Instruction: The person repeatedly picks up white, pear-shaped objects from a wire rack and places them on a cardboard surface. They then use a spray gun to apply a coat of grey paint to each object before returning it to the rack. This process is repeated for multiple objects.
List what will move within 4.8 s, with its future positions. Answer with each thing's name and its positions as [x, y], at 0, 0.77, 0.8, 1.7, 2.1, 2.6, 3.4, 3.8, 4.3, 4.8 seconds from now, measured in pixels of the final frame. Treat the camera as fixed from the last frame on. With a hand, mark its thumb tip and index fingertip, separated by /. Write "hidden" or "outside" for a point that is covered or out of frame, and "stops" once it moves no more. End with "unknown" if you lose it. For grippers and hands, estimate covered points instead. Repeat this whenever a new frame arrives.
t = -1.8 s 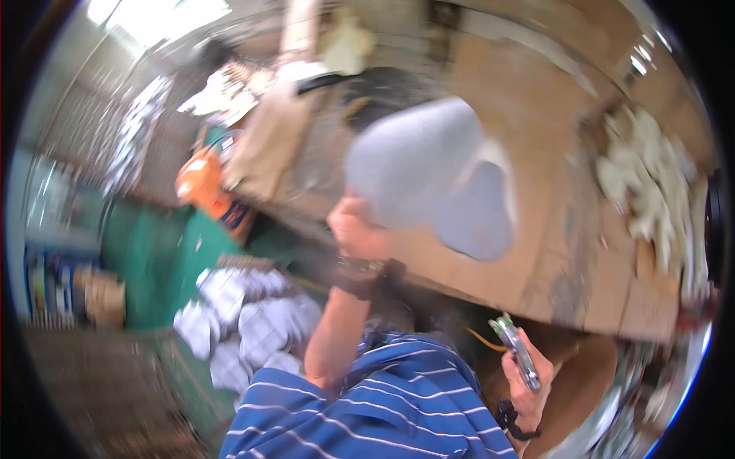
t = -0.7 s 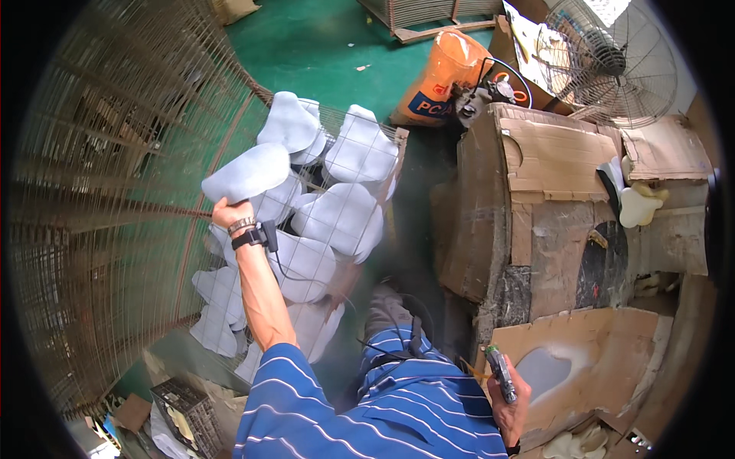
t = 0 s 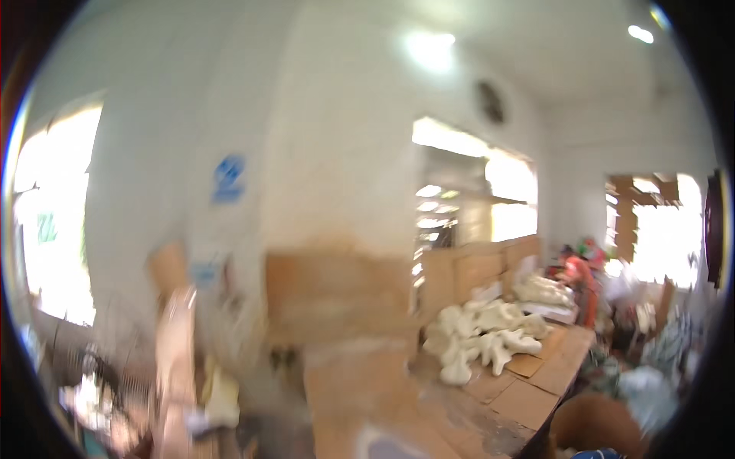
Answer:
metal spray gun with green collar: outside outside outside [525, 457] [532, 458] outside [529, 455] outside outside outside
right hand: outside outside outside outside/[518, 447] outside/[524, 450] outside outside/[522, 443] outside/[528, 454] outside/[525, 453] outside/[546, 453]

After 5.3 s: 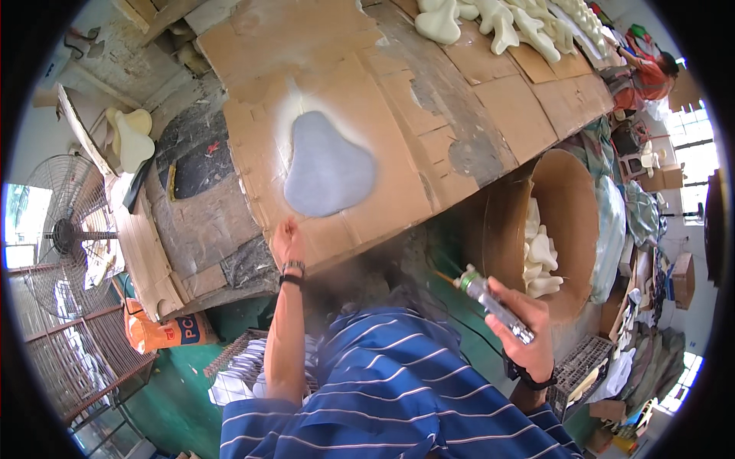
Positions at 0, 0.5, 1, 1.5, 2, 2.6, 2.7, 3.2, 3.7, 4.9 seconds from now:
metal spray gun with green collar: [495, 305] [497, 293] [504, 269] [494, 250] [446, 258] [347, 367] [338, 373] [328, 380] [340, 384] [493, 283]
grey pear-shaped saddle cover: [326, 168] [332, 165] [328, 164] [334, 113] [241, 378] outside outside outside [341, 454] hidden
left hand: [293, 227]/[293, 223] [299, 213]/[290, 203] [295, 209]/[284, 207] [261, 141]/[260, 128] [267, 349]/[241, 336] outside outside outside [361, 443]/[375, 441] [315, 336]/[309, 332]
right hand: [489, 321]/[492, 282] [500, 313]/[497, 265] [500, 286]/[499, 244] [495, 267]/[488, 228] [451, 265]/[430, 245] [359, 373]/[331, 366] [349, 383]/[324, 364] [343, 386]/[316, 376] [352, 391]/[328, 378] [504, 299]/[490, 257]

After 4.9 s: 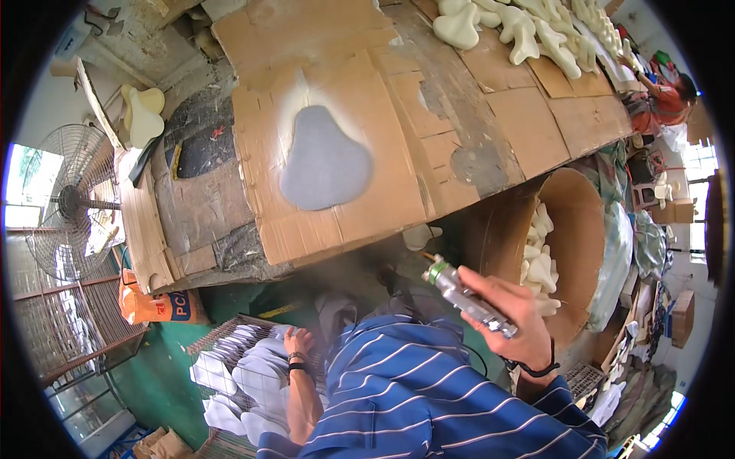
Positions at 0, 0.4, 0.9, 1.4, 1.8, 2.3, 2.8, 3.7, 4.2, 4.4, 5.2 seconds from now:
metal spray gun with green collar: [469, 297] [455, 269] [441, 317] [427, 279] [434, 287] [451, 296] [447, 296] [457, 318] [464, 311] [468, 309] [445, 293]
grey pear-shaped saddle cover: [324, 162] [324, 162] [324, 162] [324, 162] [324, 162] [324, 162] [324, 162] [324, 162] [324, 162] [325, 162] [323, 145]
left hand: [300, 329]/[295, 325] [294, 323]/[294, 319] [290, 308]/[287, 304] [296, 245]/[296, 229] [320, 210]/[322, 189] [288, 262]/[289, 242] [282, 291]/[284, 275] [283, 250]/[285, 240] [282, 199]/[279, 189] [294, 202]/[289, 192] [286, 154]/[287, 148]
right hand: [480, 316]/[466, 268] [450, 285]/[454, 234] [442, 334]/[436, 290] [421, 294]/[424, 249] [430, 305]/[436, 255] [448, 314]/[451, 262] [443, 314]/[442, 262] [458, 332]/[457, 287] [467, 332]/[464, 281] [461, 328]/[467, 279] [443, 311]/[444, 266]

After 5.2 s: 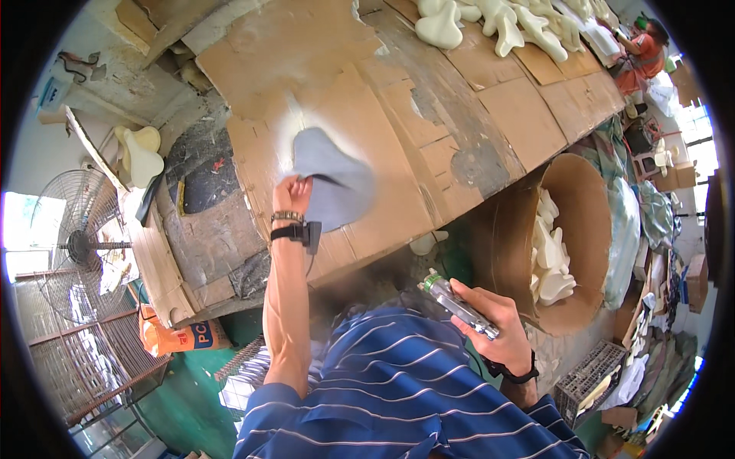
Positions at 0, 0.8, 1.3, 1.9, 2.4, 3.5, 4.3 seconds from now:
metal spray gun with green collar: [458, 305] [429, 269] [370, 320] [331, 373] [358, 354] [445, 290] [408, 320]
grey pear-shaped saddle cover: [330, 170] [246, 338] [328, 439] outside [394, 451] stops
left hand: [293, 179]/[293, 172] [267, 365]/[248, 349] [339, 455]/[331, 450] outside/[415, 450] [327, 359]/[324, 351] [331, 338]/[332, 337] [314, 322]/[315, 317]
right hand: [457, 321]/[455, 281] [439, 276]/[414, 257] [383, 324]/[351, 317] [344, 377]/[322, 371] [370, 361]/[341, 347] [456, 306]/[434, 263] [419, 336]/[395, 295]

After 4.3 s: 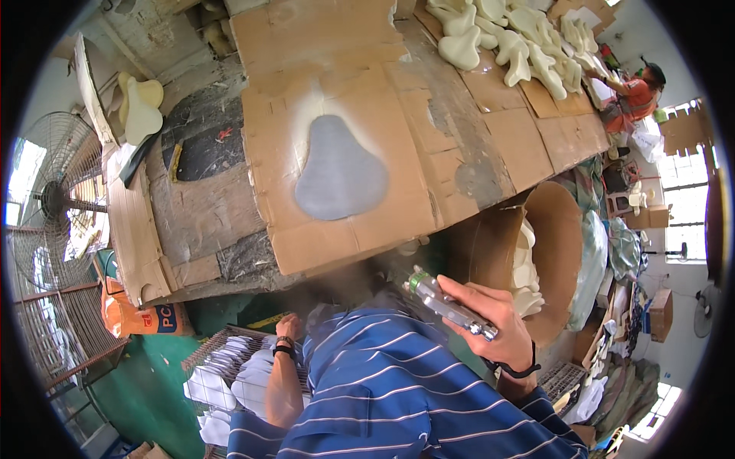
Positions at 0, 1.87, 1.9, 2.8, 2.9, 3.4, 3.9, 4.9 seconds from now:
metal spray gun with green collar: [451, 303] [476, 300] [484, 291] [517, 297] [518, 288] [493, 315] [469, 421] outside
grey pear-shaped saddle cover: [339, 171] [339, 171] [339, 171] [339, 172] [343, 170] [373, 153] [465, 237] outside
left hand: [294, 317]/[294, 312] [292, 302]/[293, 299] [292, 299]/[293, 296] [305, 210]/[297, 199] [309, 207]/[301, 195] [343, 156]/[334, 129] [455, 213]/[459, 197] outside
right hand: [456, 320]/[445, 277] [489, 321]/[479, 268] [490, 318]/[486, 264] [511, 314]/[520, 273] [509, 303]/[518, 267] [485, 336]/[500, 291] [448, 424]/[495, 412] outside

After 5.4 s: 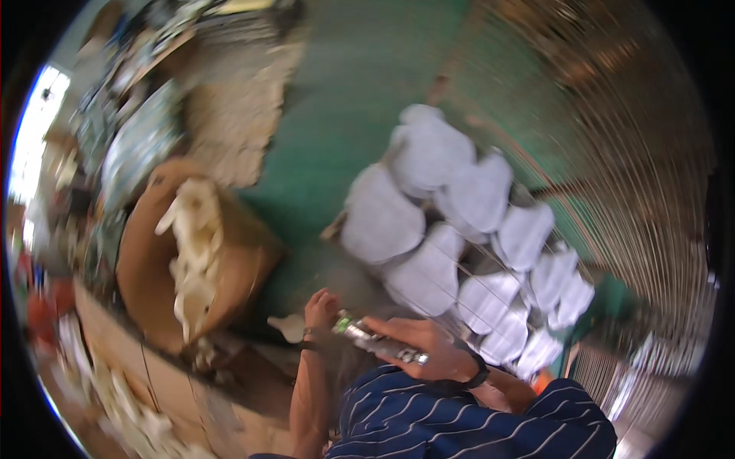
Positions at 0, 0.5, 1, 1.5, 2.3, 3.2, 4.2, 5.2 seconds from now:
metal spray gun with green collar: [379, 340] [267, 447] outside [294, 454] outside [253, 439] outside outside
cream foam bicycle saddle: [288, 327] [288, 327] [288, 327] [288, 327] [280, 354] [165, 440] hidden hidden
left hand: [326, 294]/[327, 288] [302, 420]/[293, 404] [294, 435]/[288, 428] [292, 428]/[295, 428] [297, 434]/[299, 428] [258, 406]/[249, 408] [420, 362]/[421, 360] [407, 379]/[405, 376]
right hand: [391, 358]/[367, 318] [283, 450]/[247, 441] outside [288, 331]/[291, 325] [296, 335]/[297, 325] [260, 457]/[258, 457] outside outside

